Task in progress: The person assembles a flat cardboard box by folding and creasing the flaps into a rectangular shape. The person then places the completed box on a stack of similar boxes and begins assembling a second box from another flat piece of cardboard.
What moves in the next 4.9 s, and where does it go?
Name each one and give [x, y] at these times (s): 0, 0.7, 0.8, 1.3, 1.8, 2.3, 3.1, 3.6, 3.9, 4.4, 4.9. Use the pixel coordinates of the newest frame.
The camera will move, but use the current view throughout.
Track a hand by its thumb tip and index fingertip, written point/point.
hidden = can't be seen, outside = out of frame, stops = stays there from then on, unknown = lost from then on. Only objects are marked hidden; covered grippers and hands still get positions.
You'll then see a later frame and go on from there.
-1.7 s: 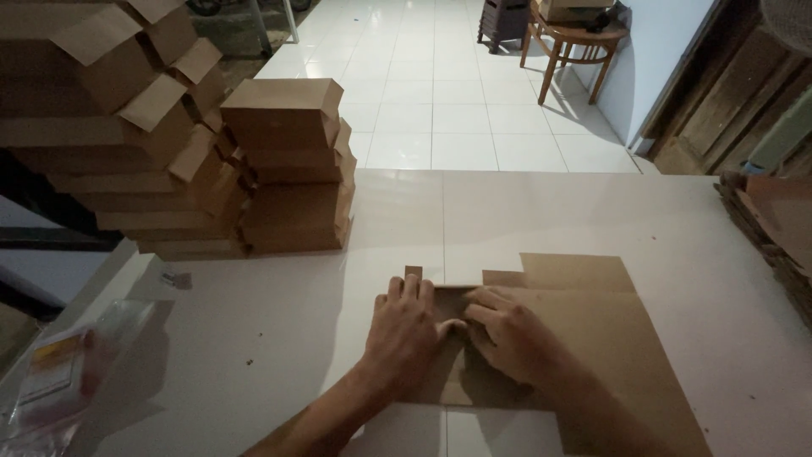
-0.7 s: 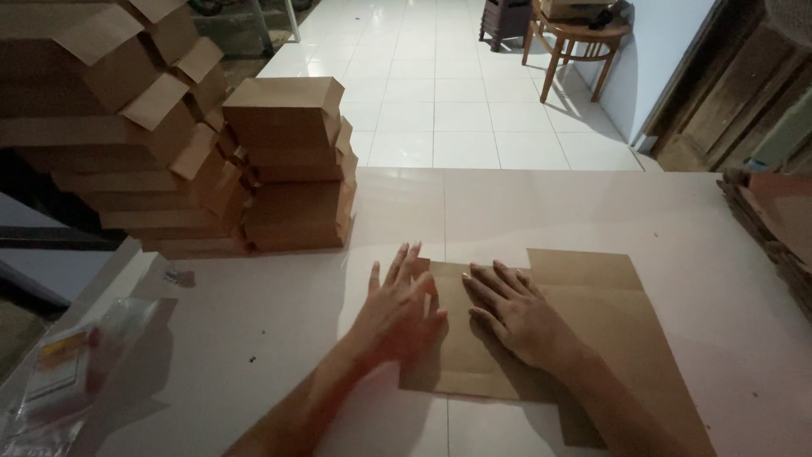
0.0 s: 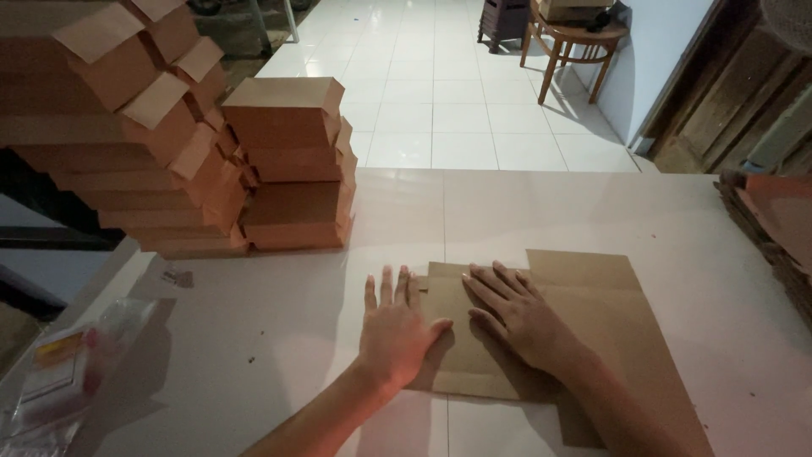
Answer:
flat brown cardboard box blank: [548, 338] [550, 339] [554, 339] [531, 371] [453, 382] [414, 338] [400, 328] [401, 330] [401, 330] [417, 327] [421, 331]
left hand: [452, 321]/[416, 272] [443, 327]/[427, 274] [441, 332]/[444, 298] [446, 323]/[451, 286] [470, 337]/[464, 286] [465, 351]/[472, 303] [459, 343]/[461, 309] [458, 340]/[463, 309] [456, 344]/[461, 310] [454, 353]/[458, 326] [452, 378]/[468, 330]
right hand: [474, 313]/[463, 277] [476, 312]/[466, 277] [476, 310]/[468, 275] [493, 313]/[488, 292] [492, 309]/[483, 273] [514, 289]/[523, 263] [476, 308]/[484, 269] [495, 372]/[513, 377] [474, 342]/[496, 356] [521, 277]/[525, 250] [517, 285]/[529, 262]

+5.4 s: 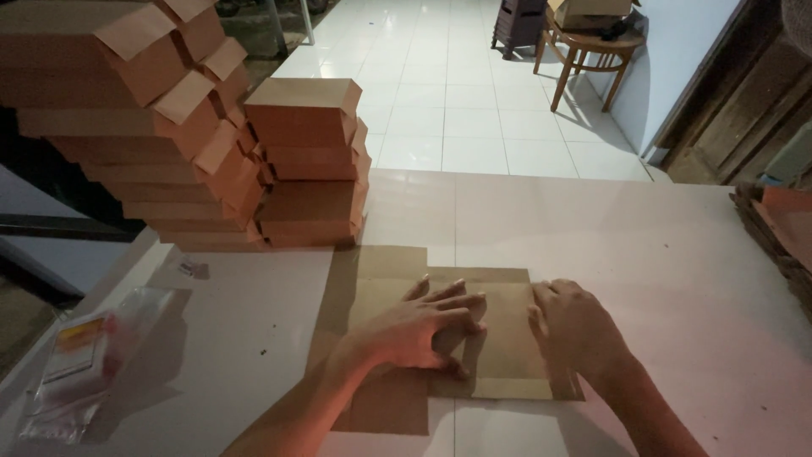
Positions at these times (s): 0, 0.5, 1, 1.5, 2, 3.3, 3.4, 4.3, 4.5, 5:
flat brown cardboard box blank: [431, 334] [431, 332] [432, 337] [431, 336] [433, 338] [433, 338] [433, 337] [436, 342] [444, 344] [452, 344]
left hand: [464, 378]/[484, 331] [463, 375]/[482, 326] [466, 385]/[478, 336] [473, 329]/[472, 276] [476, 330]/[484, 289] [478, 330]/[486, 289] [479, 329]/[487, 289] [469, 314]/[463, 270] [473, 325]/[460, 264] [460, 325]/[465, 309]
right hand: [531, 310]/[534, 295] [517, 312]/[529, 298] [506, 296]/[496, 264] [488, 313]/[489, 295] [482, 325]/[486, 288] [477, 325]/[483, 287] [484, 322]/[488, 287] [491, 329]/[486, 312] [498, 324]/[495, 289] [513, 318]/[511, 282]

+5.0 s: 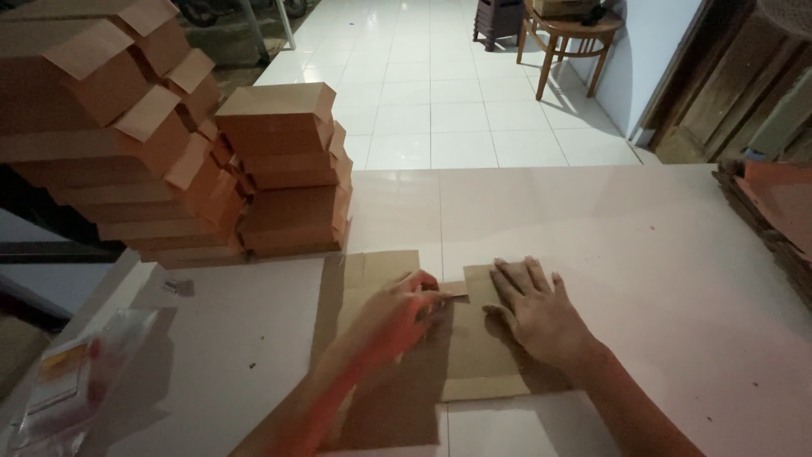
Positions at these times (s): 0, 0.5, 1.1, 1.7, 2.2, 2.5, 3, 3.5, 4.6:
flat brown cardboard box blank: [434, 338] [451, 339] [452, 341] [455, 341] [475, 340] [475, 339] [488, 323] [500, 326] [509, 335]
left hand: [440, 318]/[444, 302] [432, 338]/[449, 310] [430, 340]/[460, 302] [452, 337]/[434, 284] [433, 309]/[411, 256] [422, 300]/[412, 239] [435, 326]/[438, 306] [436, 329]/[442, 309] [441, 332]/[449, 308]
right hand: [492, 307]/[489, 272] [474, 334]/[449, 280] [475, 328]/[469, 294] [463, 329]/[470, 324] [466, 324]/[461, 284] [467, 321]/[466, 280] [481, 315]/[460, 274] [449, 314]/[450, 279] [452, 325]/[453, 283]

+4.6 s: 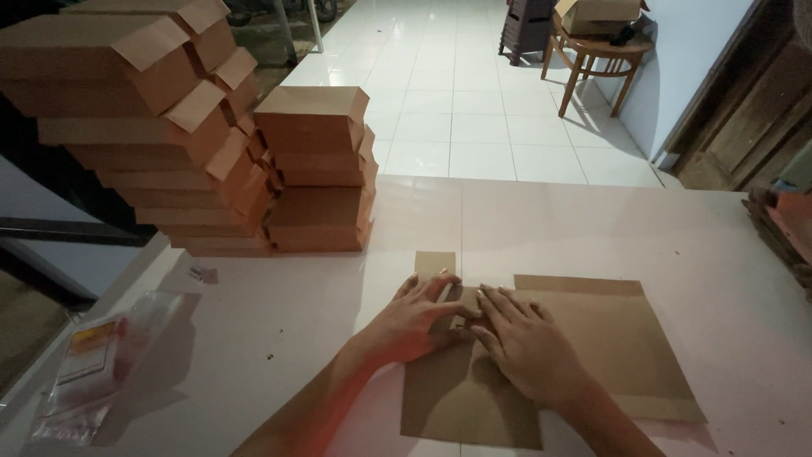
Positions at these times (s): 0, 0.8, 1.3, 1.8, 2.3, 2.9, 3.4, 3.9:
flat brown cardboard box blank: [533, 348] [534, 343] [538, 343] [539, 344] [565, 340] [585, 337] [584, 343] [586, 345]
left hand: [464, 339]/[473, 316] [466, 340]/[446, 274] [443, 296]/[433, 252] [431, 282]/[424, 240] [458, 320]/[464, 311] [465, 341]/[472, 317] [468, 342]/[477, 315] [468, 344]/[482, 310]
right hand: [475, 333]/[477, 292] [479, 333]/[477, 296] [480, 334]/[477, 291] [482, 335]/[477, 293] [509, 333]/[506, 287] [465, 323]/[455, 289] [474, 333]/[473, 294] [488, 324]/[493, 295]

